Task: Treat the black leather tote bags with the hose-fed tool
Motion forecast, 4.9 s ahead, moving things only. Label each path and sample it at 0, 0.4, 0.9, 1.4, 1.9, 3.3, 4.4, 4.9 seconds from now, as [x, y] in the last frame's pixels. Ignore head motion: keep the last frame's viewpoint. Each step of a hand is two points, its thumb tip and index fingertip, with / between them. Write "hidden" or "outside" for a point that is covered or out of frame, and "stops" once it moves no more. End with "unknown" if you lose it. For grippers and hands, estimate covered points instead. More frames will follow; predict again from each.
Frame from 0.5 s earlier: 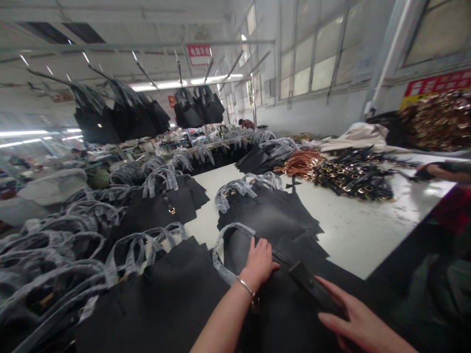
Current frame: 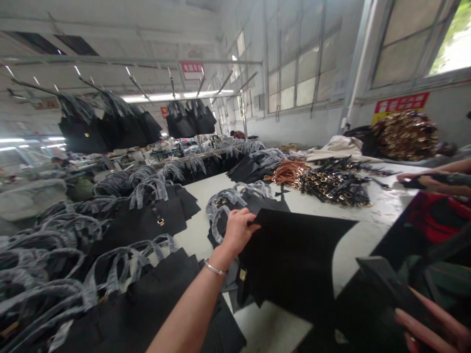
black hose-fed nozzle tool: [301, 292] [301, 288] [300, 284] [290, 261] [278, 245] [269, 285] [262, 289] [287, 294]
black leather tote panel with wrapped handle: [294, 263] [303, 313] [294, 323] [280, 312] [276, 301] [286, 329] [279, 331] [255, 321]
left hand: [258, 226]/[257, 225] [244, 284]/[247, 293] [261, 311]/[262, 289] [281, 328]/[278, 305] [280, 329]/[277, 304] [287, 352]/[279, 350] [245, 329]/[226, 304] [216, 279]/[213, 272]

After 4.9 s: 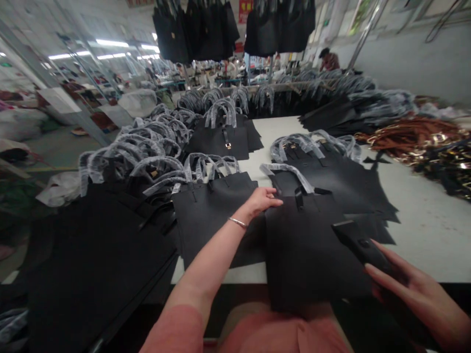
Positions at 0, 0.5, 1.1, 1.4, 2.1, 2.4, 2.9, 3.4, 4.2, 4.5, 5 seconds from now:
black hose-fed nozzle tool: [364, 249] [379, 258] [387, 260] [414, 263] [462, 325] [457, 316] [451, 316] [413, 240] [365, 201] [353, 189] [347, 184]
black leather tote panel with wrapped handle: [313, 247] [227, 208] [229, 194] stops
black leather tote panel with wrapped handle: [331, 184] [331, 184] [324, 185] [329, 176] [308, 233] [308, 226] stops
small stack of black tote panels: hidden hidden [322, 198] [326, 187] [306, 226] [308, 218] stops
left hand: [284, 204]/[280, 198] [225, 169]/[224, 161] [304, 205]/[306, 205] [316, 188]/[316, 190] [371, 285]/[374, 260] [366, 283]/[371, 260] [357, 280]/[371, 259] [365, 284]/[374, 260] [350, 258]/[350, 236] [356, 257]/[349, 234] [343, 255]/[344, 236]
right hand: [363, 263]/[365, 243] [375, 262]/[376, 249] [383, 265]/[384, 251] [411, 268]/[410, 256] [456, 310]/[442, 298] [440, 295]/[423, 289] [448, 305]/[433, 292] [401, 220]/[395, 227] [353, 188]/[349, 194] [340, 179]/[339, 184] [333, 178]/[332, 181]

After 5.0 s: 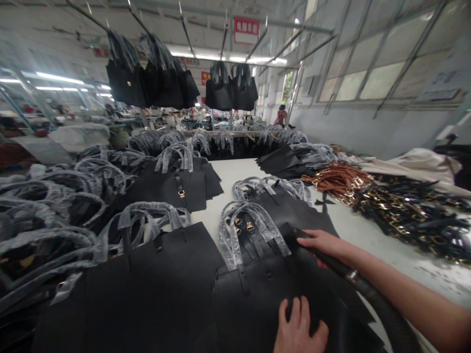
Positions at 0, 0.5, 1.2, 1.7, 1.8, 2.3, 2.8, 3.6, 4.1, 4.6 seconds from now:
black hose-fed nozzle tool: [309, 245] [305, 236] [334, 269] [333, 286] [327, 284] [312, 286] [300, 291] [250, 281] [230, 293] [228, 274]
left hand: outside/[324, 322] [320, 326]/[321, 315] outside/[322, 315] outside/[314, 312] outside/[314, 311] outside/[313, 310] outside/[313, 317] outside/[311, 318] outside/[318, 337] unknown
right hand: [295, 239]/[295, 239] [289, 223]/[294, 229] [319, 253]/[317, 251] [319, 273]/[315, 262] [312, 271]/[309, 261] [296, 281]/[297, 264] [288, 294]/[285, 272] [243, 283]/[243, 278] [217, 298]/[218, 290] [217, 281]/[221, 263]

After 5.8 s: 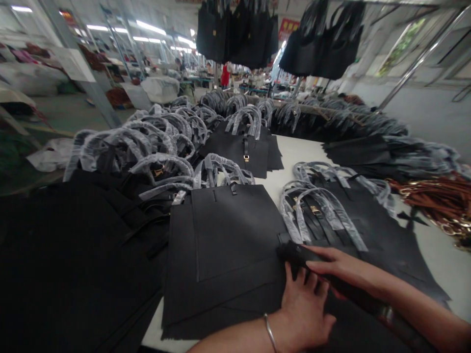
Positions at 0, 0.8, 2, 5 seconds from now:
left hand: [342, 319]/[328, 281] [351, 333]/[334, 291] [342, 328]/[340, 291] unknown
right hand: [302, 259]/[294, 251] [305, 254]/[300, 240] [301, 244]/[299, 248] unknown

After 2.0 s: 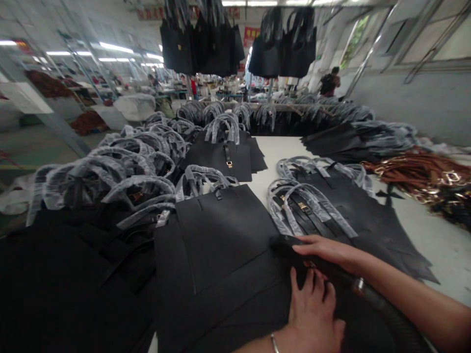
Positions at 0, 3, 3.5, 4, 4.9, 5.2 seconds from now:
black hose-fed nozzle tool: [298, 251] hidden [309, 260] [344, 274] [353, 285] [364, 287]
black leather tote panel with wrapped handle: [335, 299] [335, 299] [335, 299] [335, 299] [356, 297] [356, 304]

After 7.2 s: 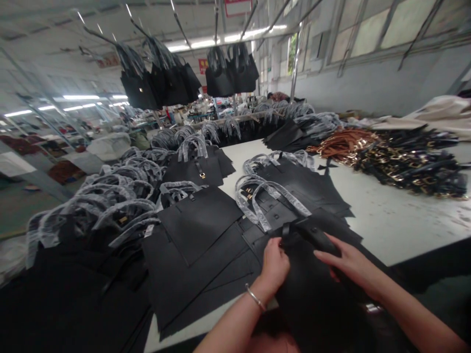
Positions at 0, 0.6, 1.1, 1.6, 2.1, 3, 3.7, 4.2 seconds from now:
black hose-fed nozzle tool: [320, 242] [407, 265] [430, 260] [300, 249] [270, 232] [272, 227] [294, 235] hidden
black leather tote panel with wrapped handle: [320, 275] [314, 251] [290, 261] [278, 275] [269, 258] [277, 258] [288, 268] [281, 279]
left hand: [288, 250]/[288, 241] [290, 207]/[290, 202] [247, 230]/[255, 226] [164, 217]/[162, 214] [244, 257]/[246, 244] [255, 256]/[252, 239] [272, 262]/[265, 242] [263, 258]/[264, 240]
right hand: [315, 253]/[314, 237] [392, 266]/[391, 262] [415, 261]/[414, 257] [298, 258]/[297, 238] [260, 234]/[263, 233] [265, 231]/[268, 222] [284, 239]/[287, 229] unknown

